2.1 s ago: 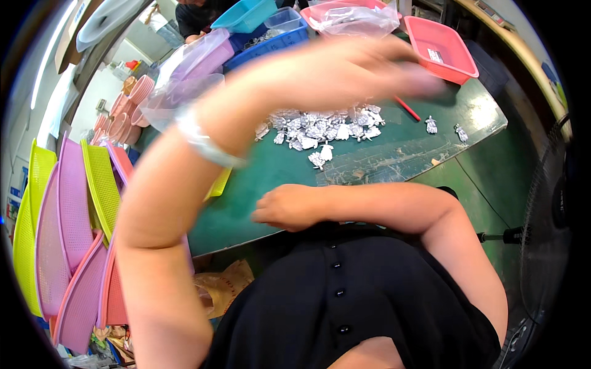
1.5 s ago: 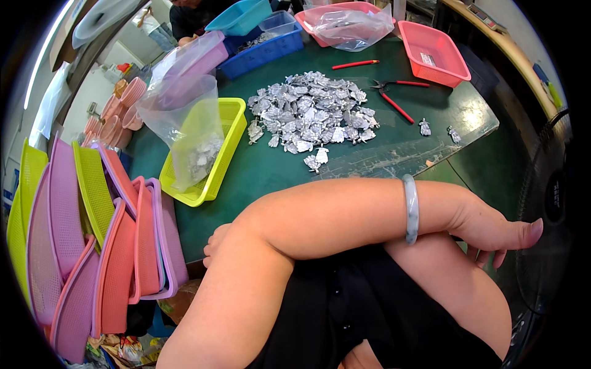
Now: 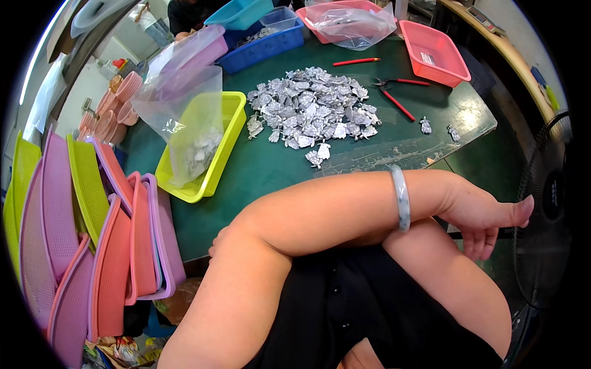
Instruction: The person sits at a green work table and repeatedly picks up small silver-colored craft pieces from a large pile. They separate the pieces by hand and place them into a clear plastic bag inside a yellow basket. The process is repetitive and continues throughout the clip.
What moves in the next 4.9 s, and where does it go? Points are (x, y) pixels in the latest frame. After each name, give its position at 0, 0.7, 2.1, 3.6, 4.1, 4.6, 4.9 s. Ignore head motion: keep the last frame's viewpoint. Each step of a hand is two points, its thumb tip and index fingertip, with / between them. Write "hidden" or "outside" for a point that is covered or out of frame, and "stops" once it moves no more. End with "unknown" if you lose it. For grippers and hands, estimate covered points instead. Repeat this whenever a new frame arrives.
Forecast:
pile of silver craft pieces: (312, 107) (312, 107) (312, 107) (303, 111) (293, 118) stops
left hand: (527, 203)/(475, 259) (522, 219)/(468, 250) (273, 141)/(268, 128) (267, 143)/(264, 144) (268, 142)/(273, 140) (270, 139)/(271, 140) (272, 136)/(279, 138)
right hand: (246, 224)/(239, 219) (244, 225)/(236, 220) (299, 117)/(291, 113) (287, 150)/(267, 142) (288, 131)/(274, 121) (282, 139)/(267, 124) (281, 125)/(275, 114)

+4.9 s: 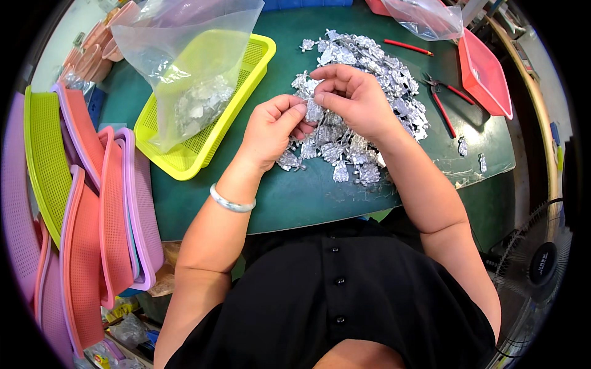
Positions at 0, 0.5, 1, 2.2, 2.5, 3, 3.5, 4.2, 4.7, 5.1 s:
handful of silver craft pieces: (313, 109) (315, 108) (313, 105) (289, 108) (295, 110) (304, 113) (313, 116) (302, 120) (303, 118) (298, 122)
left hand: (303, 106)/(309, 109) (299, 107)/(313, 105) (296, 100)/(309, 100) (294, 105)/(292, 97) (301, 107)/(302, 107) (311, 112)/(315, 120) (305, 108)/(308, 111) (308, 115)/(313, 105) (309, 106)/(314, 104) (298, 103)/(308, 106)
right hand: (320, 96)/(313, 78) (324, 95)/(313, 80) (329, 92)/(317, 71) (336, 109)/(316, 95) (330, 106)/(314, 90) (325, 99)/(314, 74) (353, 106)/(332, 87) (338, 96)/(328, 74) (324, 100)/(315, 82) (346, 102)/(329, 84)

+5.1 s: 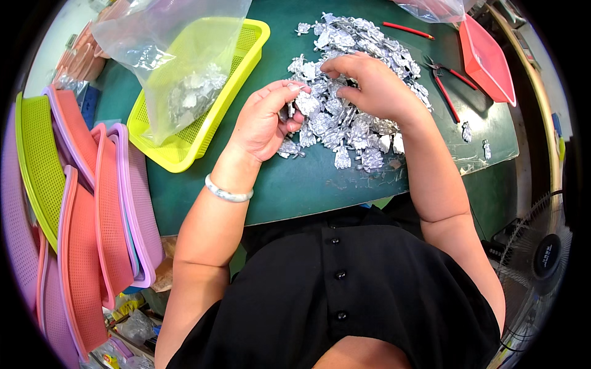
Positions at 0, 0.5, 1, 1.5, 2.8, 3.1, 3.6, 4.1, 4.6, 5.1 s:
handful of silver craft pieces: (295, 107) (295, 109) (284, 109) (294, 116) (292, 108) (291, 106) (290, 115) stops
silver craft piece: hidden hidden hidden hidden hidden hidden (318, 83) (309, 90) (308, 92) (308, 98)
left hand: (294, 87)/(305, 90) (294, 87)/(302, 92) (285, 85)/(297, 86) (309, 102)/(308, 100) (295, 90)/(309, 87) (288, 85)/(310, 82) (300, 88)/(302, 89) (293, 85)/(296, 90) stops
right hand: (345, 86)/(326, 67) (342, 89)/(324, 72) (338, 78)/(320, 63) (332, 87)/(313, 70) (348, 68)/(337, 51) (342, 68)/(335, 49) (332, 76)/(322, 59) (325, 84)/(316, 66) (322, 90)/(312, 74) (317, 96)/(306, 84)

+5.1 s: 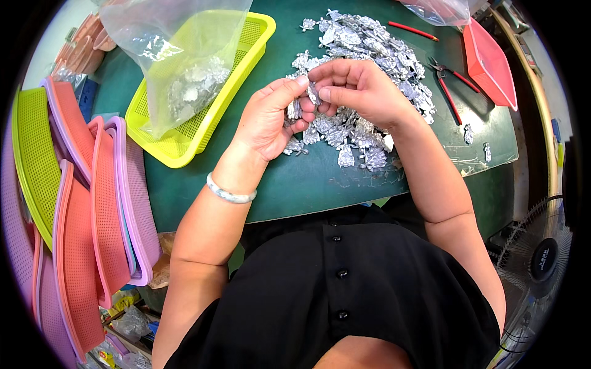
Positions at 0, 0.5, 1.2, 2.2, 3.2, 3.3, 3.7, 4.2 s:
silver craft piece: (313, 94) (313, 95) (317, 88) (317, 86) (331, 66) (334, 62) (327, 55) (366, 98)
left hand: (302, 79)/(302, 92) (303, 78)/(306, 89) (304, 79)/(311, 93) (306, 86)/(302, 84) (301, 84)/(305, 82) (311, 83)/(316, 78) outside (372, 84)/(361, 73)
right hand: (323, 92)/(311, 80) (323, 94)/(310, 81) (324, 92)/(313, 82) (336, 77)/(316, 72) (342, 69)/(329, 53) (344, 65)/(331, 49) (341, 57)/(325, 40) (383, 108)/(360, 74)

